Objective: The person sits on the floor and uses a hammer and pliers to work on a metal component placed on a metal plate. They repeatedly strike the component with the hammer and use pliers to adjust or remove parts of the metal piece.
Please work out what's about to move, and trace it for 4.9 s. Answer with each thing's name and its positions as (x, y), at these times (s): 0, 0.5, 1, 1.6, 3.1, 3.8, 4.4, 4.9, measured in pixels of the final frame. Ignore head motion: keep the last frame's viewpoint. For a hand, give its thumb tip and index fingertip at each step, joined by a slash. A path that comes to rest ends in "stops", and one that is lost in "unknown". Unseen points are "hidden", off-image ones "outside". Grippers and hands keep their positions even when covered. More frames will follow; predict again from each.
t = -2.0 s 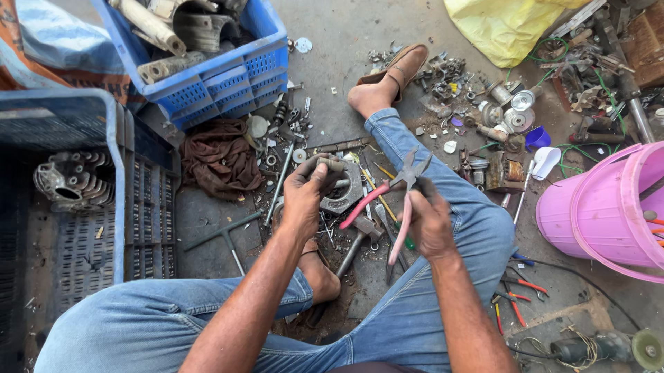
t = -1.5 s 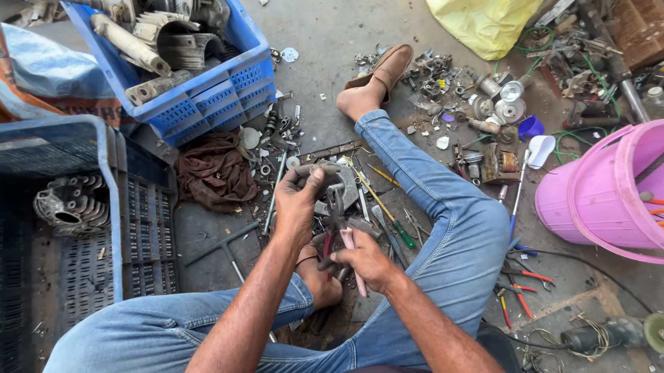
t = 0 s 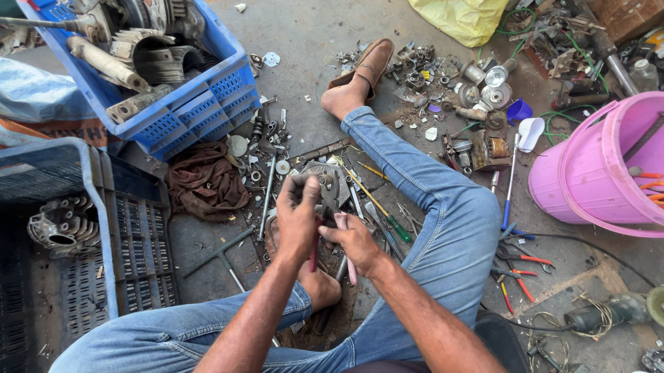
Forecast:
pink-handled pliers: (332, 228) (328, 209) (301, 205) stops
metal-handled hammer: (341, 268) (341, 268) (341, 268) (341, 268) (341, 268) (341, 268) (311, 234) (300, 221)
small dark metal component: (320, 183) (344, 176) (313, 177) stops
left hand: (315, 177)/(316, 179) (327, 264)/(296, 205) (299, 229)/(281, 214) (300, 219)/(284, 201) (300, 223)/(282, 200) (304, 223)/(283, 201) (303, 220)/(282, 200) (302, 218)/(282, 202)
right hand: (321, 231)/(320, 232) (327, 199)/(307, 207) (311, 219)/(319, 211) (336, 219)/(336, 218) (385, 217)/(390, 213) (386, 222)/(398, 218) (337, 249)/(352, 255) (326, 246)/(348, 244)

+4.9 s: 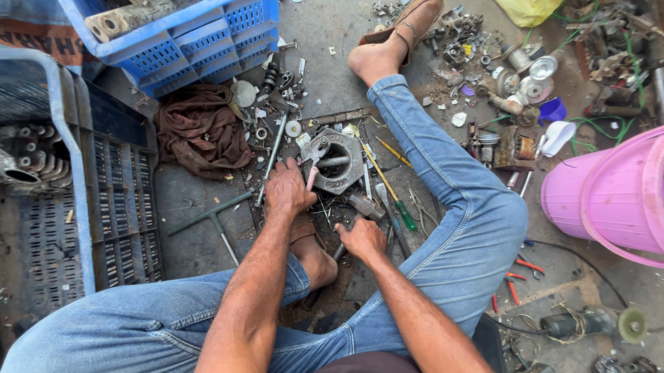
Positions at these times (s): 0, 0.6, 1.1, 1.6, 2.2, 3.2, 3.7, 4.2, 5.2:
pink-handled pliers: (309, 169) (305, 173) (309, 171) (305, 179) (309, 172) (313, 171) (315, 170) (318, 173) (320, 178)
metal-handled hammer: (352, 229) (377, 212) (390, 204) (383, 205) (371, 212) (355, 242) (354, 240) (366, 248) (378, 174)
small dark metal component: (324, 146) (323, 154) (322, 147) (316, 155) (322, 151) (327, 150) (328, 149) (334, 151) (335, 154)
left hand: (310, 189)/(290, 168) (303, 193)/(290, 165) (314, 195)/(290, 170) (313, 195)/(287, 181) (317, 196)/(293, 172) (329, 193)/(295, 172) (331, 192)/(297, 172) (322, 182)/(299, 173) (325, 182)/(301, 176)
right hand: (334, 225)/(355, 225) (324, 224)/(336, 227) (322, 213)/(330, 217) (323, 210)/(332, 213) (329, 219)/(339, 221) (349, 231)/(363, 235) (351, 230)/(360, 235) (375, 218)/(373, 220) (402, 172)/(424, 153)

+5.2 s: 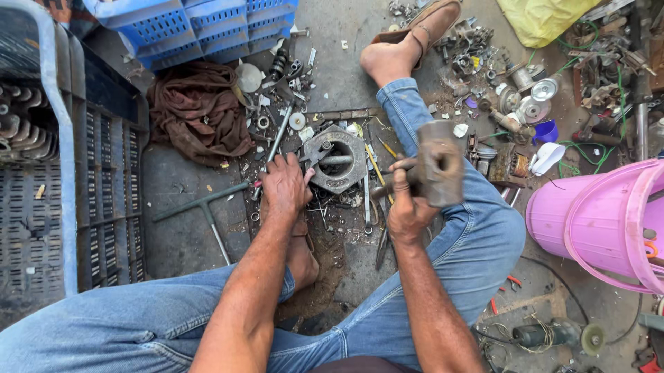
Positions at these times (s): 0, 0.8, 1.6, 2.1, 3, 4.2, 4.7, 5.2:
pink-handled pliers: (307, 170) (310, 165) (307, 164) (306, 163) (301, 166) (298, 165) (294, 172) (291, 174)
metal-handled hammer: (417, 176) (379, 177) (354, 164) (357, 159) (383, 176) (389, 188) stops
small dark metal component: (326, 147) (329, 143) hidden hidden (318, 146) (315, 145) (315, 153) (309, 155)
left hand: (312, 175)/(288, 166) (305, 181)/(291, 164) (312, 173)/(290, 163) (306, 185)/(287, 165) (299, 183)/(280, 166) (297, 181)/(280, 163) (297, 182)/(276, 168) (294, 187)/(270, 171)
right hand: (401, 174)/(426, 158) (365, 182)/(371, 185) (354, 161)/(365, 166) (356, 161)/(365, 172) (379, 177)/(390, 185) (350, 183)/(362, 174) (348, 181)/(358, 175) (344, 183)/(353, 176)

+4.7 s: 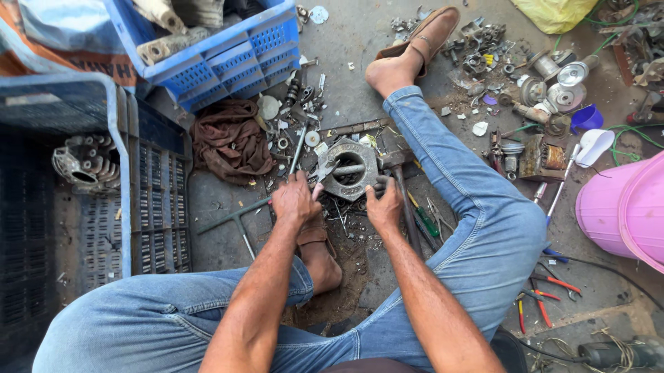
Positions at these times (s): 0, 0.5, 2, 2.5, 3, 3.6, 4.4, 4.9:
left hand: (320, 192)/(300, 181) (319, 196)/(296, 184) (330, 195)/(304, 176) (332, 198)/(306, 188) (330, 196)/(304, 185) (331, 195)/(306, 182) (330, 189)/(307, 179) (330, 195)/(306, 180)
right hand: (367, 187)/(377, 180) (364, 189)/(373, 181) (365, 140)/(376, 126) (411, 184)/(407, 181) (386, 217)/(386, 203) (350, 230)/(360, 228) (392, 190)/(392, 196) (366, 167)/(372, 160)

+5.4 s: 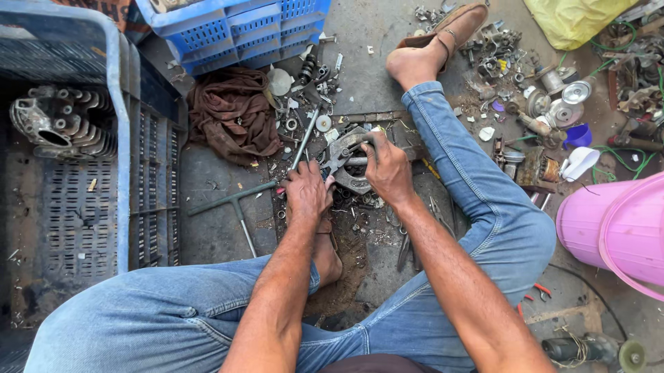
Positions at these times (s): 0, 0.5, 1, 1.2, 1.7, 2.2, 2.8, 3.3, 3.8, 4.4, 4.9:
pink-handled pliers: (328, 173) (327, 173) (328, 173) (326, 172) (327, 170) (293, 178) stops
metal-handled hammer: (412, 163) (412, 163) (412, 163) (412, 163) (412, 163) (412, 163) (412, 163) (412, 163) (410, 191) (390, 191) (378, 183)
left hand: (331, 189)/(309, 168) (331, 188)/(309, 169) (341, 187)/(312, 170) (341, 187)/(310, 167) (342, 185)/(310, 166) (352, 160)/(344, 138) (340, 146)/(341, 145) (336, 147)/(334, 140) (337, 146)/(338, 135) (333, 148)/(333, 139) (336, 149)/(333, 145)
right hand: (364, 143)/(367, 138) (355, 146)/(359, 137) (359, 146)/(361, 138) (359, 148)/(360, 137) (360, 148)/(359, 138) (354, 147)/(357, 140) (353, 150)/(353, 135) (398, 182)/(413, 173) (396, 206)/(413, 201) (379, 207)/(389, 207) (370, 206)/(382, 199)

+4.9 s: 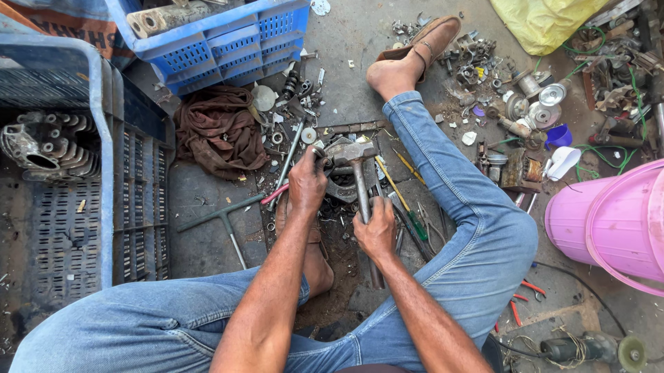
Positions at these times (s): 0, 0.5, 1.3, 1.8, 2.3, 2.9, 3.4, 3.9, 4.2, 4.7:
metal-handled hammer: (361, 192) (360, 191) (375, 203) (360, 198) (385, 201) (386, 211) (388, 209) (377, 214) stops
left hand: (321, 160)/(318, 156) (320, 161)/(320, 156) (317, 167)/(325, 148) (321, 170)/(333, 153) (301, 165)/(291, 157) (330, 172)/(334, 160) (321, 172)/(316, 174) (318, 172)/(317, 175) (320, 171)/(317, 174) (326, 173)/(321, 172)
right hand: (359, 214)/(370, 208) (357, 214)/(369, 206) (365, 217)/(371, 203) (363, 214)/(368, 176) (376, 214)/(390, 182) (367, 216)/(379, 203) (363, 213)/(367, 212) (353, 218)/(363, 216) (350, 217)/(357, 218) (348, 216)/(355, 219)

